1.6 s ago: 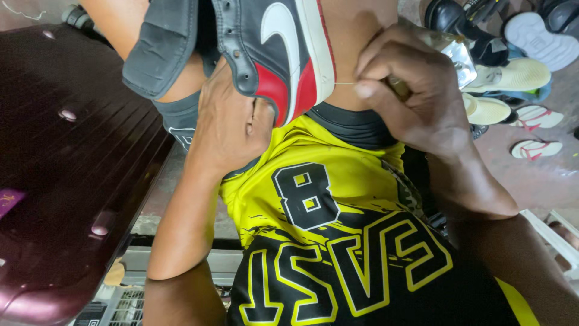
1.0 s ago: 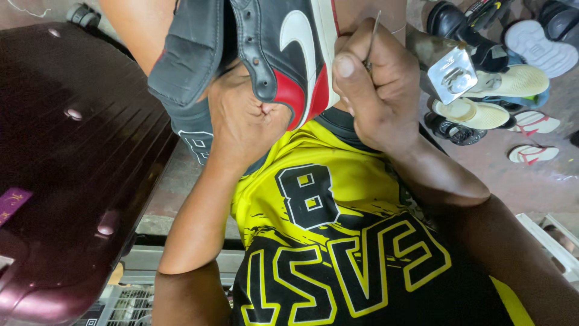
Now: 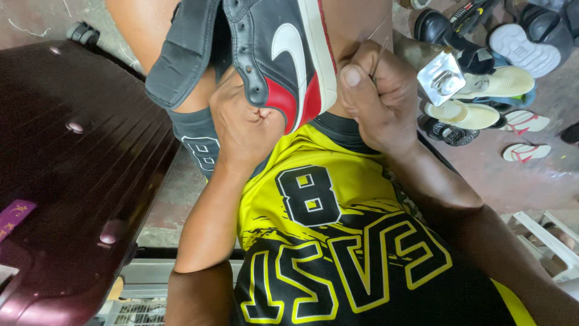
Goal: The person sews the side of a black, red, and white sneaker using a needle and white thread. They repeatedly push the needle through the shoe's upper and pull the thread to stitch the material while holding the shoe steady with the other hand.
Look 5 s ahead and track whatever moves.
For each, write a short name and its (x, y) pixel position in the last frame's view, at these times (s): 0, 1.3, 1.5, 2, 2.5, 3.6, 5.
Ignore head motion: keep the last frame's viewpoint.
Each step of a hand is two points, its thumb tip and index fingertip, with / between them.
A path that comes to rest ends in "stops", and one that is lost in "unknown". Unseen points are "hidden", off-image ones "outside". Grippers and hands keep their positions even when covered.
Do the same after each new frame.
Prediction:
black, red and white sneaker: (271, 54) (269, 61) (269, 61) (272, 56) (271, 54) (288, 67) (289, 57)
sewing awl with brass handle: (375, 68) (397, 63) (374, 99) (351, 89) (327, 74) (378, 80) (352, 69)
white thread: (369, 38) (355, 70) (368, 66) (358, 67) (358, 67) (286, 85) (358, 63)
left hand: (270, 103)/(277, 100) (133, 120)/(118, 127) (233, 117)/(218, 102) (302, 94)/(294, 92) (304, 92)/(296, 89) (239, 120)/(253, 127) (291, 100)/(287, 89)
right hand: (351, 67)/(360, 93) (418, 72)/(395, 76) (370, 93)/(361, 85) (365, 88)/(342, 71) (353, 90)/(332, 65) (345, 79)/(355, 76) (347, 80)/(399, 82)

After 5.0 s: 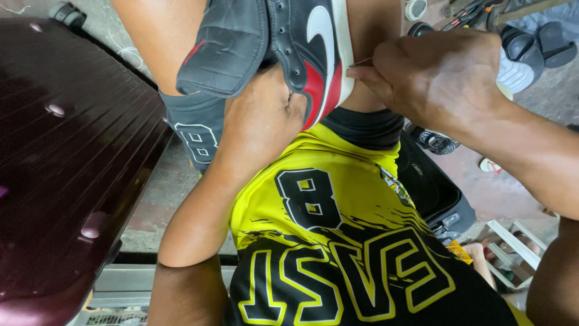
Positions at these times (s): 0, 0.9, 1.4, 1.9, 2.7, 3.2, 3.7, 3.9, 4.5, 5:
black, red and white sneaker: (294, 50) (275, 42) (284, 38) (281, 37) (279, 40) (276, 52) (277, 58) (276, 57) (280, 58) (278, 62)
sewing awl with brass handle: (360, 63) (395, 81) (416, 92) hidden hidden (357, 95) (348, 89) (350, 89) (368, 89) (431, 67)
white thread: (359, 62) (361, 86) (355, 100) (365, 66) (337, 105) (341, 93) (217, 113) (212, 89) (349, 94) (361, 83)
left hand: (295, 93)/(292, 82) (352, 96)/(365, 70) (351, 103)/(360, 46) (364, 119)/(339, 22) (350, 115)/(335, 47) (274, 100)/(256, 115) (151, 111)/(136, 131) (255, 114)/(252, 104) (279, 95)/(285, 80) (281, 104)/(282, 88)
right hand: (354, 75)/(406, 78) (381, 92)/(425, 92) (378, 105)/(390, 99) unknown

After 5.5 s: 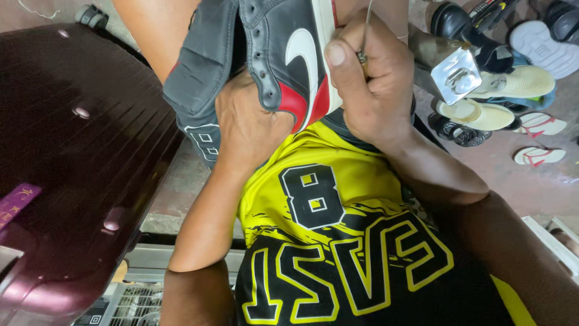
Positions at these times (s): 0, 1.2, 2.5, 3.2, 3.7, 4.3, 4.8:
black, red and white sneaker: (280, 59) (276, 52) (268, 48) (299, 56) (289, 49) (280, 46) (280, 51)
sewing awl with brass handle: (363, 57) (414, 96) hidden (390, 65) (386, 67) hidden hidden
white thread: (401, 38) (356, 78) hidden (217, 122) (282, 105) hidden hidden
left hand: (286, 100)/(286, 91) (303, 112)/(295, 99) (299, 93)/(293, 85) (174, 136)/(169, 128) (261, 116)/(258, 105) (282, 104)/(282, 78) (279, 105)/(270, 80)
right hand: (335, 50)/(347, 72) (395, 78)/(382, 63) (328, 94)/(321, 86) (363, 63)/(372, 66) (357, 68)/(363, 64) (336, 70)/(350, 64) (338, 83)/(341, 71)

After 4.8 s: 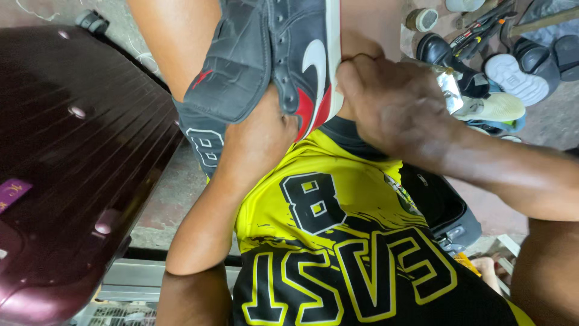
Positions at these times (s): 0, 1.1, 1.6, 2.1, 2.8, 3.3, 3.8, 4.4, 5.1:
black, red and white sneaker: (289, 63) (291, 56) (303, 52) (295, 53) (297, 53) (288, 69) stops
sewing awl with brass handle: hidden hidden (404, 105) hidden hidden (388, 108) (350, 98) (397, 111) (406, 99)
white thread: hidden (370, 87) (374, 108) (372, 78) (367, 80) (355, 100) (228, 119) (356, 83) (369, 81)
left hand: (286, 113)/(278, 90) (360, 111)/(366, 90) (341, 114)/(350, 55) (369, 131)/(344, 51) (375, 126)/(348, 44) (283, 117)/(282, 105) (174, 115)/(158, 151) (289, 110)/(289, 91) (286, 116)/(287, 99)
right hand: (346, 94)/(350, 83) (379, 111)/(419, 107) (374, 114)/(384, 109) (409, 54)/(405, 54) (403, 110)/(404, 82) (355, 132)/(370, 79) (301, 121)/(335, 75) (354, 140)/(369, 56) (410, 67)/(400, 79)

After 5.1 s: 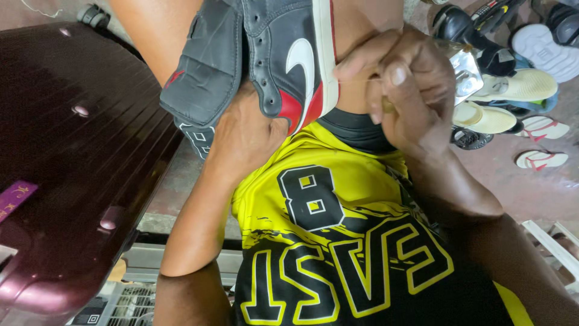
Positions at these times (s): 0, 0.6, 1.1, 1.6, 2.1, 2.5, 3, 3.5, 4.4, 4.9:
black, red and white sneaker: (276, 62) (257, 25) (266, 62) (264, 66) (260, 61) (260, 56) (263, 63) (266, 72) (265, 66) (268, 66)
sewing awl with brass handle: (387, 101) (337, 38) (337, 58) (337, 75) (337, 90) (345, 84) (357, 75) (363, 81) (318, 83) (330, 78)
white thread: (355, 79) (383, 3) (359, 45) (342, 77) (358, 67) (276, 94) (176, 126) (173, 137) (273, 98) (330, 76)
left hand: (276, 114)/(276, 97) (287, 81)/(287, 71) (282, 92)/(281, 88) (290, 118)/(282, 97) (297, 105)/(286, 97) (298, 104)/(291, 90) (141, 125)/(145, 132) (269, 124)/(262, 113) (271, 119)/(270, 94) (274, 114)/(269, 98)
right hand: (389, 68)/(381, 80) (301, 10)/(322, 33) (343, 38)/(348, 63) (382, 82)/(374, 75) (347, 95)/(330, 75) (328, 89)/(321, 81) (336, 68)/(336, 72) (342, 79)/(350, 80) (323, 89)/(331, 84) (324, 87)/(365, 86)

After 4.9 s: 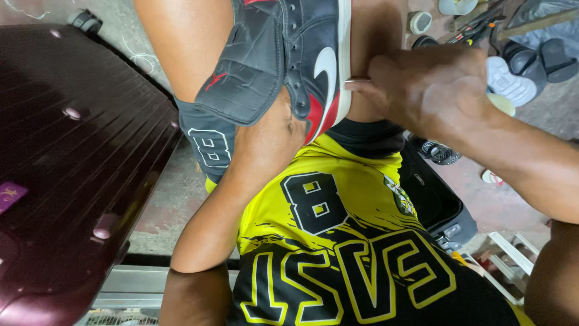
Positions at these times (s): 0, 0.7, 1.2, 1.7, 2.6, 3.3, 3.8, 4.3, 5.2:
black, red and white sneaker: (299, 65) (300, 63) (308, 48) (301, 55) (303, 48) (299, 72) (296, 66) (296, 71) (294, 71)
sewing awl with brass handle: (358, 79) hidden hidden (428, 103) hidden (387, 105) (362, 97) (361, 94) (412, 98)
white thread: (355, 79) (368, 79) (384, 84) (365, 116) (402, 72) (367, 94) (398, 67) (205, 128) (365, 97)
left hand: (295, 114)/(290, 99) (312, 136)/(309, 127) (370, 107)/(381, 89) (356, 119)/(381, 63) (369, 110)/(368, 34) (271, 134)/(282, 127) (270, 123)/(246, 151) (254, 129)/(252, 116) (288, 122)/(297, 98)
right hand: (352, 87)/(391, 87) (399, 84)/(435, 89) (367, 132)/(381, 99) (388, 117)/(397, 113) unknown

